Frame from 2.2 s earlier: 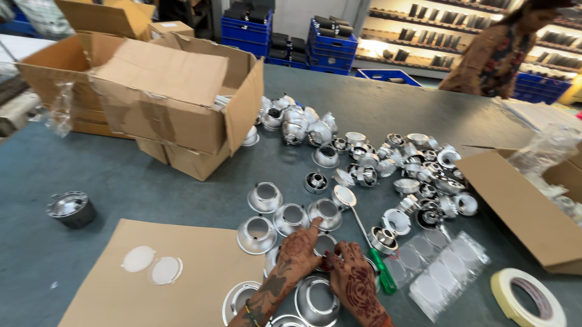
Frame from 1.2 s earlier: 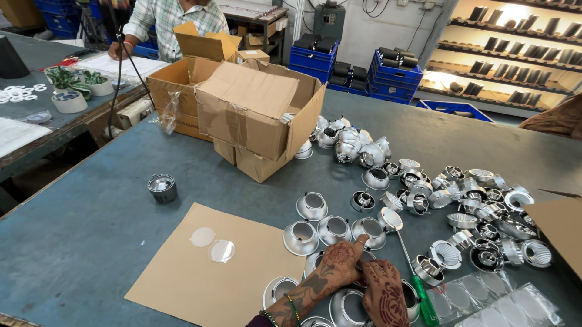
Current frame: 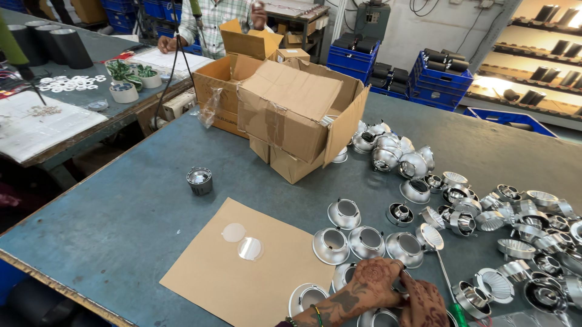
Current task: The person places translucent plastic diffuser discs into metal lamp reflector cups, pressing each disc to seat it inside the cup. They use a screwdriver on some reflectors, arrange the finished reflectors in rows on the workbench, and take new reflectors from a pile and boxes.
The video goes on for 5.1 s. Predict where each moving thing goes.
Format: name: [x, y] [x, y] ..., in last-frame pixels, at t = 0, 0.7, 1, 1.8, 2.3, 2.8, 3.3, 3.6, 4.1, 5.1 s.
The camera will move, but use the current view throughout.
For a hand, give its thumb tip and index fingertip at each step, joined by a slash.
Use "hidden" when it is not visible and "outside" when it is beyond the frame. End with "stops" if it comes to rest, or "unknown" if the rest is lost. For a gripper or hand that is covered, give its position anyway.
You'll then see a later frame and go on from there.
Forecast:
silver reflector cup: [394, 285] [396, 285] [392, 279] [388, 267] stops
silver reflector cup: [445, 326] [445, 326] [445, 326] [413, 314] [410, 314] [410, 319] [406, 317] [403, 317] [398, 318] [398, 318]
translucent diffuser disc: [234, 233] [234, 233] [234, 233] [234, 233] [230, 234] [400, 303] [445, 295] [439, 295] [417, 304] [405, 312]
left hand: [405, 304]/[396, 276] [398, 299]/[394, 264] [386, 293]/[386, 263] [245, 251]/[241, 228] [231, 241]/[216, 226] [381, 303]/[385, 289] [412, 326]/[406, 277] outside/[412, 278] outside/[411, 273] outside/[411, 278]
right hand: [411, 303]/[404, 272] [425, 292]/[423, 270] [437, 302]/[435, 290] [422, 312]/[420, 292] [439, 305]/[436, 290] [424, 314]/[416, 299] [444, 299]/[439, 277] [444, 302]/[438, 286] [424, 306]/[417, 297] [413, 313]/[406, 292]

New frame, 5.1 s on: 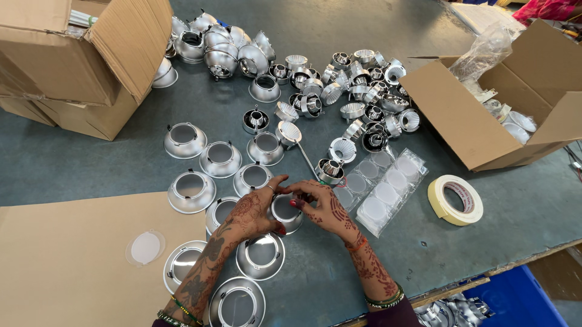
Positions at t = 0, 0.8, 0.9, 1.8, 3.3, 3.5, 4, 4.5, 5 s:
silver reflector cup: [286, 212] [286, 213] [286, 213] [293, 188] [300, 186] stops
translucent diffuser disc: [286, 208] [286, 209] [286, 209] [295, 182] [303, 182] stops
translucent diffuser disc: [145, 248] [145, 248] [145, 248] [145, 248] [156, 176] [156, 177] [152, 168] [157, 163] [121, 169]
silver reflector cup: hidden hidden hidden hidden hidden hidden [215, 34] [333, 199] [301, 282]
silver reflector cup: hidden hidden hidden hidden hidden hidden [235, 54] [368, 188] [328, 253]
left hand: [284, 234]/[285, 175] [285, 236]/[286, 177] [285, 236]/[286, 178] [143, 219]/[136, 194] [170, 178]/[164, 180] [174, 180]/[166, 178] [176, 167]/[169, 166] [180, 163]/[175, 161] [142, 163]/[138, 163]
right hand: [294, 203]/[284, 189] [305, 204]/[296, 198] [303, 210]/[295, 206] [293, 197]/[290, 188] [247, 97]/[250, 68] [226, 74]/[224, 28] [227, 66]/[224, 37] [383, 186]/[367, 169] [341, 242]/[338, 225]

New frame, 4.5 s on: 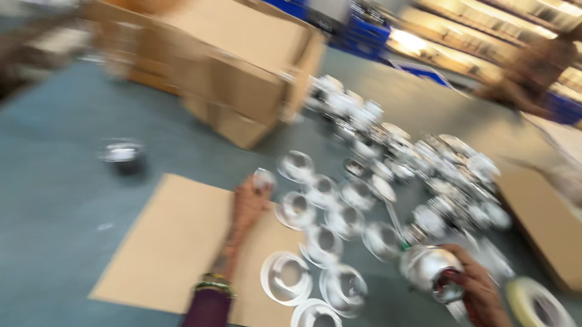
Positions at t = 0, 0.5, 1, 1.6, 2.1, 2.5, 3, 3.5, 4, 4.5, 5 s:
translucent diffuser disc: [264, 180] [255, 175] [219, 218] outside outside outside [376, 325] [381, 315] outside outside outside
silver reflector cup: [421, 267] outside outside outside outside outside outside outside outside outside outside
silver reflector cup: [436, 272] [383, 322] [391, 282] [388, 289] stops
left hand: [271, 185]/[266, 182] [256, 176]/[251, 174] [221, 216]/[217, 214] outside/[344, 305] outside/[356, 312] outside outside outside outside outside outside
right hand: [455, 275]/[438, 251] [399, 316]/[400, 297] [408, 281]/[411, 271] outside/[365, 315] outside outside/[396, 314] [381, 325]/[385, 311] [386, 317]/[393, 310] outside/[392, 321] outside outside

